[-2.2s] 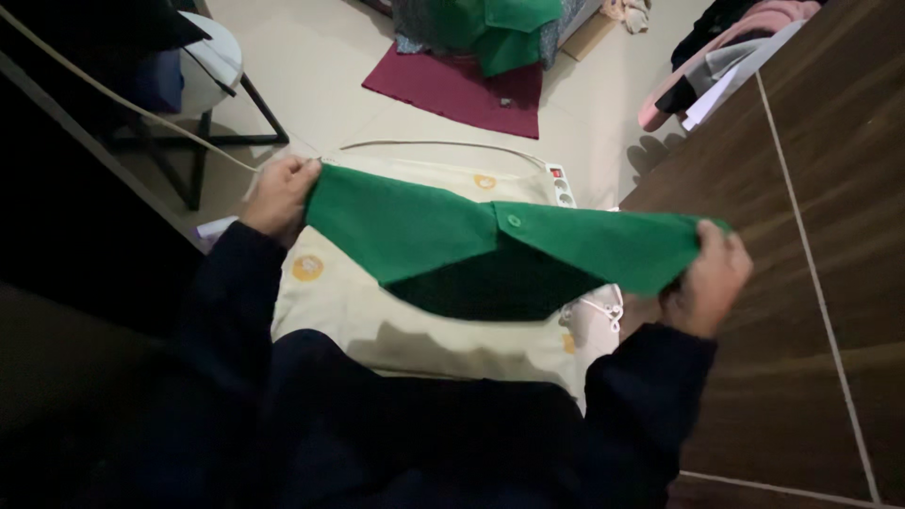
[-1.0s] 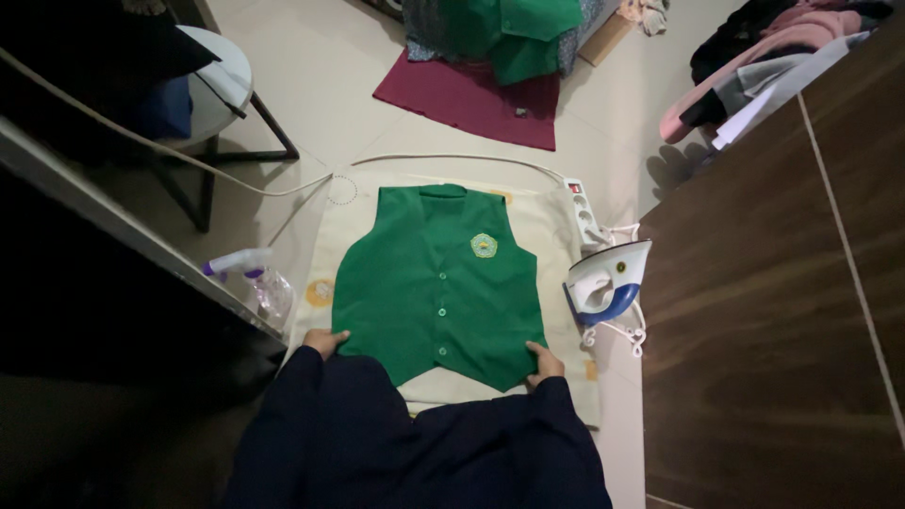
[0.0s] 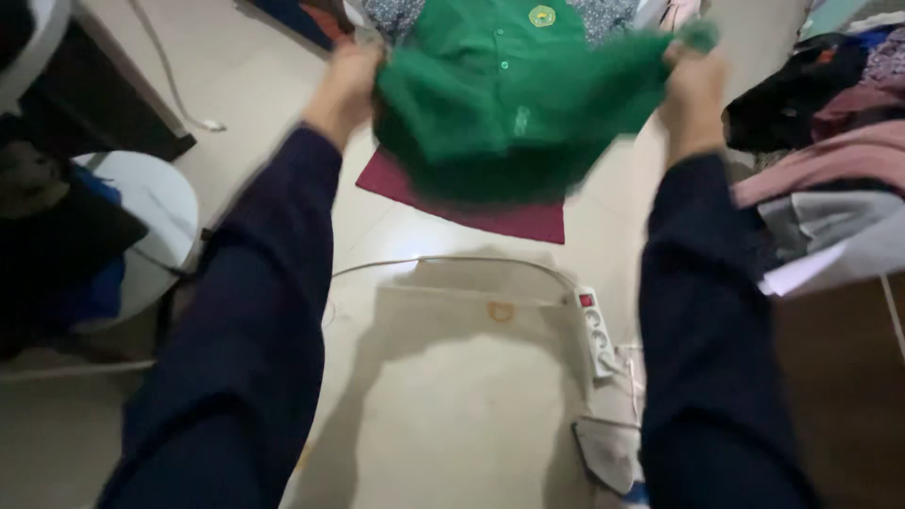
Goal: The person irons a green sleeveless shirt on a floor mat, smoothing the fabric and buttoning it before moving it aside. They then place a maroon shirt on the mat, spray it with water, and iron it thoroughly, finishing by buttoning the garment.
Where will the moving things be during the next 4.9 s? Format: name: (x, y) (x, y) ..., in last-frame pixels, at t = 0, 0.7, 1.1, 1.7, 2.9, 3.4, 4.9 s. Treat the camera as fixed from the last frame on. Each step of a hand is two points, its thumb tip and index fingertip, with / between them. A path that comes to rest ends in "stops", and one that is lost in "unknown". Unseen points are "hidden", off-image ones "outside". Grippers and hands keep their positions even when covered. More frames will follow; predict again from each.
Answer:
green sleeveless buttoned shirt: (516, 124) (521, 186) stops
left hand: (390, 91)/(395, 87) (437, 199)/(436, 205) (453, 414)/(454, 392) outside outside outside (436, 508)/(441, 498)
right hand: (658, 67)/(663, 61) (637, 134)/(636, 136) (517, 418)/(523, 399) outside outside (587, 497)/(627, 487) (577, 486)/(604, 475)

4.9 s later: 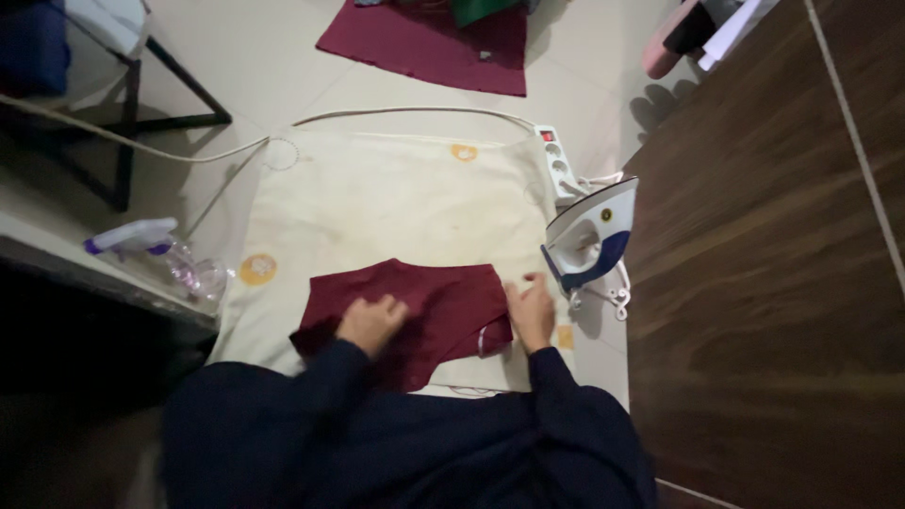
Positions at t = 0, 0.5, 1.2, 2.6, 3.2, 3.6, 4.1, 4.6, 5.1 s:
maroon sleeveless shirt with badge: (410, 318) (409, 335) (357, 217) (374, 246) (353, 242) (353, 248) (358, 249) (358, 249) (377, 271)
left hand: (392, 318)/(396, 310) (452, 405)/(458, 392) (293, 243)/(282, 245) (376, 290)/(379, 281) (322, 249)/(320, 245) (379, 304)/(377, 298) (371, 297)/(369, 297) (359, 311)/(365, 302) (384, 354)/(389, 341)
right hand: (509, 283)/(532, 278) (527, 273)/(524, 267) (392, 137)/(409, 90) (483, 268)/(483, 259) (490, 239)/(492, 237) (490, 232)/(500, 229) (475, 264)/(500, 252) (488, 273)/(494, 265) (461, 255)/(476, 236)

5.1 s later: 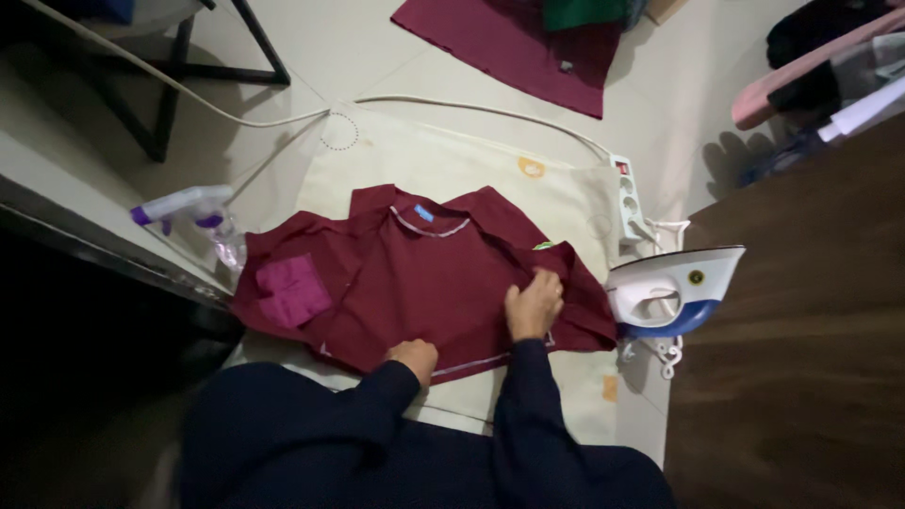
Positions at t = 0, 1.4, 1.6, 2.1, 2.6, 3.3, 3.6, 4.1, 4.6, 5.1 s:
maroon sleeveless shirt with badge: (428, 290) (421, 289) (424, 287) (424, 272) (433, 272) (436, 281) stops
clear spray bottle with white and purple nozzle: (212, 223) (212, 223) (212, 223) (212, 223) (212, 223) (212, 223) (212, 223) (245, 218) (508, 443) (537, 433)
left hand: (420, 381)/(426, 367) (396, 246)/(392, 217) (396, 237)/(380, 213) (383, 228)/(378, 212) (412, 253)/(387, 219) (409, 327)/(390, 299) (233, 179)/(202, 153) (298, 229)/(293, 229) (391, 441)/(408, 408) (297, 401)/(296, 394)
right hand: (520, 288)/(540, 272) (434, 226)/(457, 210) (445, 210)/(474, 208) (461, 187)/(480, 197) (457, 325)/(490, 296) (636, 370)/(648, 371) (630, 371)/(637, 370) (540, 410)/(582, 369) (495, 438)/(516, 402) (532, 416)/(545, 380)

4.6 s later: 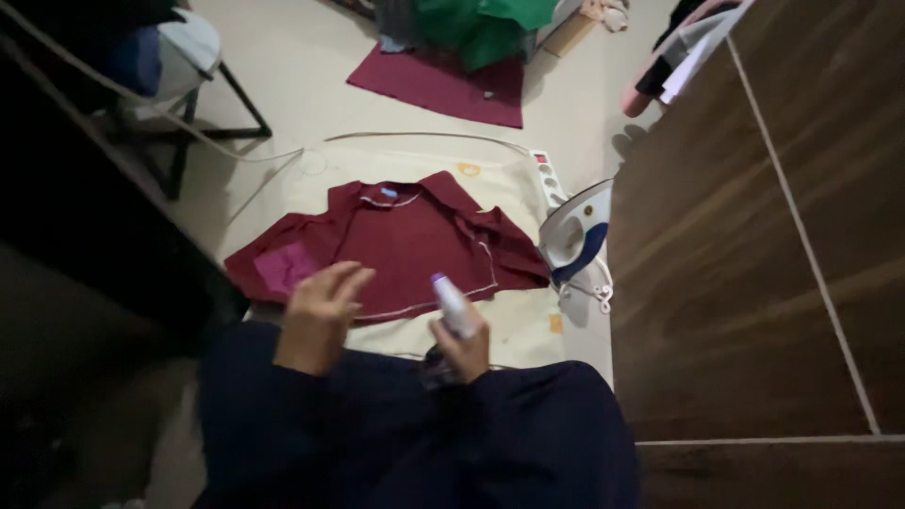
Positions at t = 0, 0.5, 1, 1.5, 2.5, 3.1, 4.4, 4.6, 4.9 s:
maroon sleeveless shirt with badge: (400, 252) (400, 252) (400, 252) (400, 252) (400, 252) (398, 245) (370, 228) stops
clear spray bottle with white and purple nozzle: (450, 328) (477, 335) (469, 341) (503, 333) (623, 311) (607, 303) stops
white and blue iron: (577, 233) (577, 233) (577, 233) (577, 233) (577, 233) (575, 216) (394, 186) (390, 187) (389, 219)
left hand: (356, 307)/(363, 278) (295, 329)/(294, 327) (294, 329)/(292, 327) (294, 328)/(293, 324) (301, 328)/(297, 326) (332, 255)/(333, 244) (342, 180)/(330, 182) (338, 204)/(319, 191) (333, 260)/(305, 247)
right hand: (436, 319)/(448, 291) (468, 312)/(475, 287) (454, 325)/(452, 311) (496, 310)/(499, 303) (611, 306)/(640, 319) (580, 218)/(607, 218) (384, 177)/(397, 169) (380, 180)/(394, 170) (378, 220)/(396, 206)

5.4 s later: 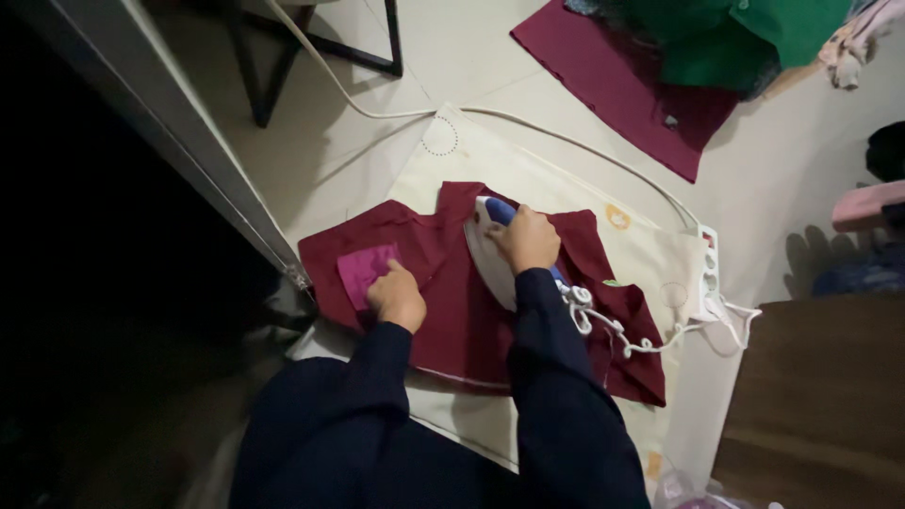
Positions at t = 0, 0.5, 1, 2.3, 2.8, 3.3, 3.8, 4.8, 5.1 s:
white and blue iron: (506, 247) (456, 302) (448, 265) (402, 325) (410, 330) (435, 302) (457, 258) (526, 299) (551, 314)
left hand: (402, 285)/(389, 265) (395, 278)/(383, 261) (393, 276)/(394, 275) (377, 257)/(373, 255) (380, 261)/(379, 257) (387, 261)/(386, 259) (399, 267)/(397, 267) (472, 307)/(469, 272) (480, 306)/(468, 265)
right hand: (487, 228)/(519, 221) (450, 265)/(477, 265) (442, 228)/(468, 233) (400, 287)/(428, 292) (411, 286)/(438, 291) (437, 259)/(463, 266) (454, 220)/(482, 225) (526, 262)/(549, 273) (555, 275)/(579, 285)

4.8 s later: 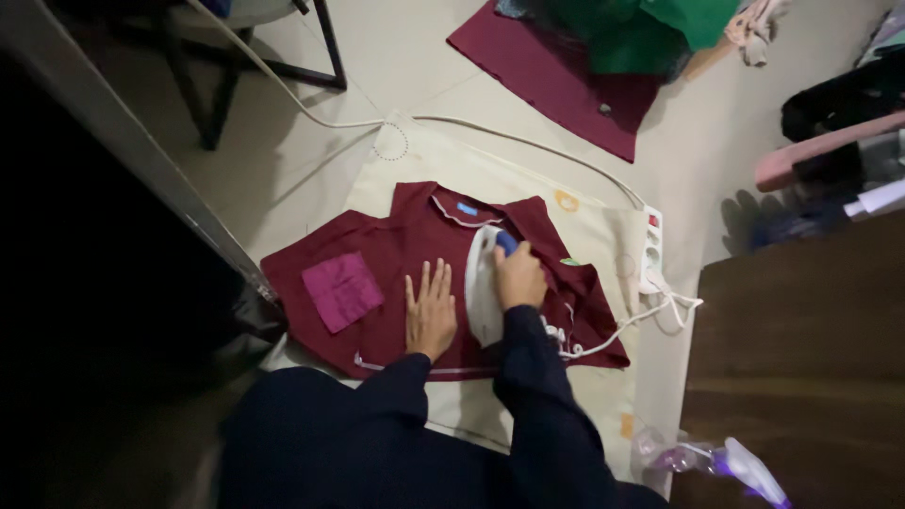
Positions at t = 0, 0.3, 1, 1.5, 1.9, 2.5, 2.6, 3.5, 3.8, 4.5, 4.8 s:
white and blue iron: (498, 283) (523, 296) (524, 282) (536, 358) (538, 305) (537, 376) (535, 357) (485, 233) (477, 217) (507, 224) (491, 213)
left hand: (451, 299)/(444, 266) (459, 297)/(442, 260) (461, 299)/(444, 261) (462, 302)/(445, 263) (462, 303)/(445, 264) (460, 304)/(443, 265) (459, 300)/(442, 262) (445, 248)/(431, 204) (436, 248)/(434, 203) (435, 251)/(431, 215) (439, 243)/(432, 201)
right hand: (495, 249)/(519, 258) (525, 259)/(548, 265) (534, 243)/(554, 253) (552, 324)/(572, 338) (546, 266)/(564, 278) (548, 339)/(565, 347) (542, 322)/(559, 327) (474, 212)/(494, 203) (454, 196)/(472, 187) (494, 198)/(515, 195) (473, 192)/(492, 182)

